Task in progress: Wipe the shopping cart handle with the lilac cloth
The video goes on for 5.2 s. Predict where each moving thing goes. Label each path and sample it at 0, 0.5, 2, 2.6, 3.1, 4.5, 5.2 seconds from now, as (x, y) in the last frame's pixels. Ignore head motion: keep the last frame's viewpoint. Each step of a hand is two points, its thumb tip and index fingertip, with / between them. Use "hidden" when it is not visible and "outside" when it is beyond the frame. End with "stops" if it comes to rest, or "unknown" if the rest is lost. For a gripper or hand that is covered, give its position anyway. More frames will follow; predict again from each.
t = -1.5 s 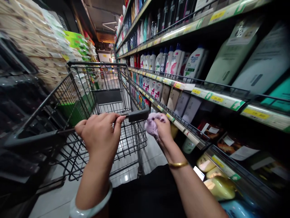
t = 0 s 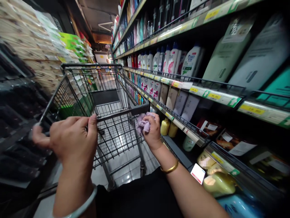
lilac cloth: (144, 123) (139, 118) (133, 118) (130, 121) (138, 113) (150, 114) (157, 113)
black wire shopping cart: (103, 112) (104, 110) (109, 109) (109, 109) (108, 109) (114, 109) (113, 110)
left hand: (95, 116)/(98, 123) (102, 119)/(103, 123) (111, 123)/(110, 116) (111, 123)/(117, 116) (115, 122)/(117, 117) (102, 121)/(100, 134) (115, 122)/(111, 138)
right hand: (142, 124)/(142, 120) (137, 120)/(135, 115) (134, 119)/(131, 115) (130, 124)/(126, 110) (139, 116)/(138, 110) (149, 115)/(148, 110) (157, 111)/(158, 110)

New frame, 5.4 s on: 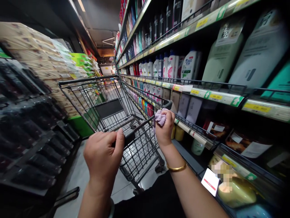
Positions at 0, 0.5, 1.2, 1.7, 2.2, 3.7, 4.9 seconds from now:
lilac cloth: (160, 118) (145, 122) (146, 123) (157, 119) hidden (151, 120) (155, 125)
black wire shopping cart: (116, 121) (106, 122) (84, 132) (74, 139) (72, 139) (112, 123) (112, 122)
left hand: (121, 131)/(117, 148) (121, 133)/(118, 149) (118, 136)/(117, 133) (126, 135)/(122, 137) (129, 134)/(124, 137) (137, 136)/(129, 135) (138, 136)/(129, 136)
right hand: (159, 117)/(160, 116) (146, 124)/(145, 121) (147, 125)/(145, 123) (153, 122)/(154, 118) unknown

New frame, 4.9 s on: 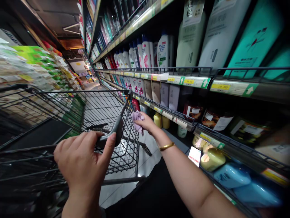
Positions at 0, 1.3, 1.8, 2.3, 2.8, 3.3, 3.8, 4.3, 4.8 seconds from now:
lilac cloth: (137, 121) (137, 117) (134, 117) (131, 114) (136, 121) (131, 118) (130, 117) (135, 123) (133, 124)
black wire shopping cart: (75, 130) (76, 129) (79, 128) (81, 127) (80, 128) (81, 126) (83, 124) stops
left hand: (113, 138)/(104, 140) (113, 137)/(103, 141) (112, 135)/(103, 140) (111, 136)/(102, 139) (113, 136)/(104, 137) (119, 136)/(105, 131) (117, 136)/(105, 131) (118, 134)/(106, 132) (119, 133)/(108, 131)
right hand: (132, 120)/(134, 113) (134, 115)/(134, 109) (132, 118)/(133, 109) (130, 119)/(129, 109) (133, 120)/(132, 113) (129, 119)/(129, 110) (128, 120)/(128, 111) (132, 123)/(132, 115) (130, 123)/(130, 115)

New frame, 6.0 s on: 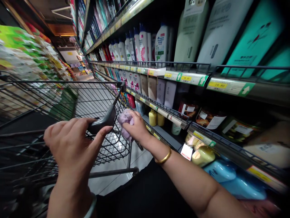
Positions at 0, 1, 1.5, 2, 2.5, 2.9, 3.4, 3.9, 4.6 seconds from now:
lilac cloth: (126, 122) (122, 125) (129, 124) (131, 117) (129, 118) (130, 123) (125, 123) (123, 126) (127, 120)
black wire shopping cart: (68, 118) (72, 117) (75, 119) (84, 117) (81, 119) (82, 120) (91, 114) (83, 115) (36, 136)
left hand: (110, 127)/(98, 123) (113, 125)/(98, 121) (113, 123)/(98, 121) (112, 127)/(96, 123) (111, 129)/(95, 124) (108, 128)/(100, 121) (111, 125)/(100, 121) (111, 125)/(100, 118) (88, 124)/(84, 122)
right hand: (122, 123)/(122, 114) (119, 128)/(119, 116) (125, 125)/(127, 119) (131, 116)/(129, 110) (128, 118)/(127, 111) (127, 122)/(128, 118) (122, 122)/(124, 115) (120, 124)/(122, 115) (126, 122)/(125, 115)

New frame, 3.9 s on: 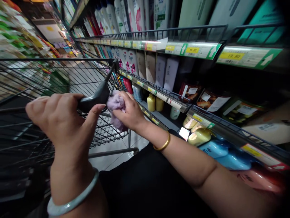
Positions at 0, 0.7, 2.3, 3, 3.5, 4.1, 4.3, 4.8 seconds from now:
lilac cloth: (117, 110) (121, 103) outside (22, 120) (40, 116) (95, 117) (83, 117) (94, 118)
black wire shopping cart: (63, 96) (1, 121) hidden outside outside outside stops
left hand: (101, 108)/(88, 101) (72, 106)/(69, 105) (6, 133)/outside (53, 119)/(10, 113) (64, 118)/(32, 110) (96, 124)/(85, 111) (85, 124)/(67, 113) (93, 124)/(80, 113)
right hand: (114, 108)/(115, 98) (119, 105)/(119, 97) outside (75, 88)/(74, 99) (91, 89)/(83, 99) (102, 91)/(92, 88) stops

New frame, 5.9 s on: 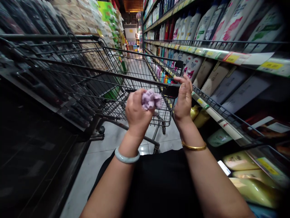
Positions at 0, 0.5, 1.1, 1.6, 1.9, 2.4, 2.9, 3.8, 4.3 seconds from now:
lilac cloth: (152, 100) (149, 102) (152, 104) (149, 104) (169, 113) (163, 112) (175, 126) (152, 108) (137, 100)
black wire shopping cart: (114, 81) (113, 82) (115, 82) (115, 82) (115, 82) (119, 80) (119, 80) (124, 80) (121, 81)
left hand: (150, 106)/(149, 95) (148, 107)/(146, 96) (149, 108)/(148, 98) (148, 109)/(147, 99) (161, 117)/(164, 107) (157, 119)/(161, 107) (167, 126)/(171, 118) (146, 112)/(148, 102) (137, 105)/(134, 94)

